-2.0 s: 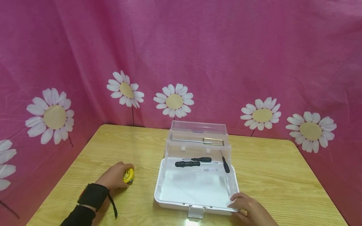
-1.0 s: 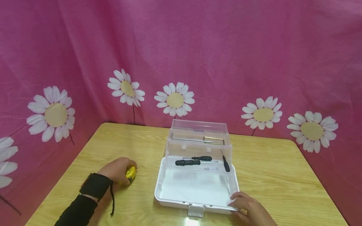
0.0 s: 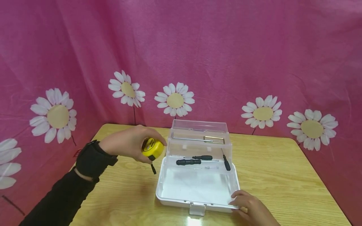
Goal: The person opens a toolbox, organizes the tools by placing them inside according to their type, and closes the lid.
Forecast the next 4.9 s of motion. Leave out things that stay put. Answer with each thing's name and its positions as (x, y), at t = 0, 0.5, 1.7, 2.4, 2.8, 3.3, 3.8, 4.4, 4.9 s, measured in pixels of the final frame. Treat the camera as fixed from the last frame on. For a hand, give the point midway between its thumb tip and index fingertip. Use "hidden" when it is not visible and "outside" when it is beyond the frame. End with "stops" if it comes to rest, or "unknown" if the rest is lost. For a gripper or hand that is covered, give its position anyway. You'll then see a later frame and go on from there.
yellow tape measure: (153, 149) (167, 156) (194, 180) (200, 186) (204, 188) (202, 190) stops
left hand: (162, 153) (178, 162) (201, 183) (205, 188) (209, 190) (207, 191) stops

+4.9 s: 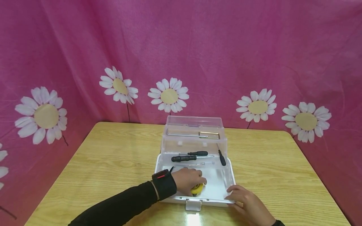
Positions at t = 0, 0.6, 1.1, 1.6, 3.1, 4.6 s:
left hand: (201, 187) (191, 175) (156, 152) (147, 147) (170, 129) (165, 116)
right hand: (226, 199) (226, 199) (223, 198) (236, 154) unknown

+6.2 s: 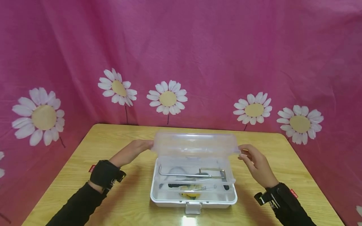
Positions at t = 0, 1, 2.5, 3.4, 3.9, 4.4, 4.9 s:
white plastic toolbox with clear lid: (194, 176) (195, 161) stops
left hand: (159, 142) (164, 149) (176, 164) (175, 163) (164, 148) (162, 147) (165, 150)
right hand: (238, 151) (232, 161) (200, 186) (191, 196) (193, 184) (195, 174) (194, 173)

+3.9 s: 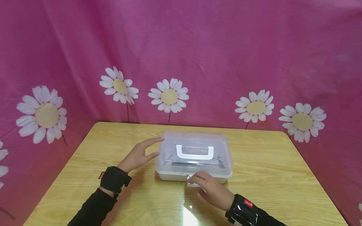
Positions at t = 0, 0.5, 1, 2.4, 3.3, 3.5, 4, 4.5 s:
right hand: (195, 182) (197, 172) (196, 171) (195, 174) (192, 172) (191, 173) (213, 161) (218, 160)

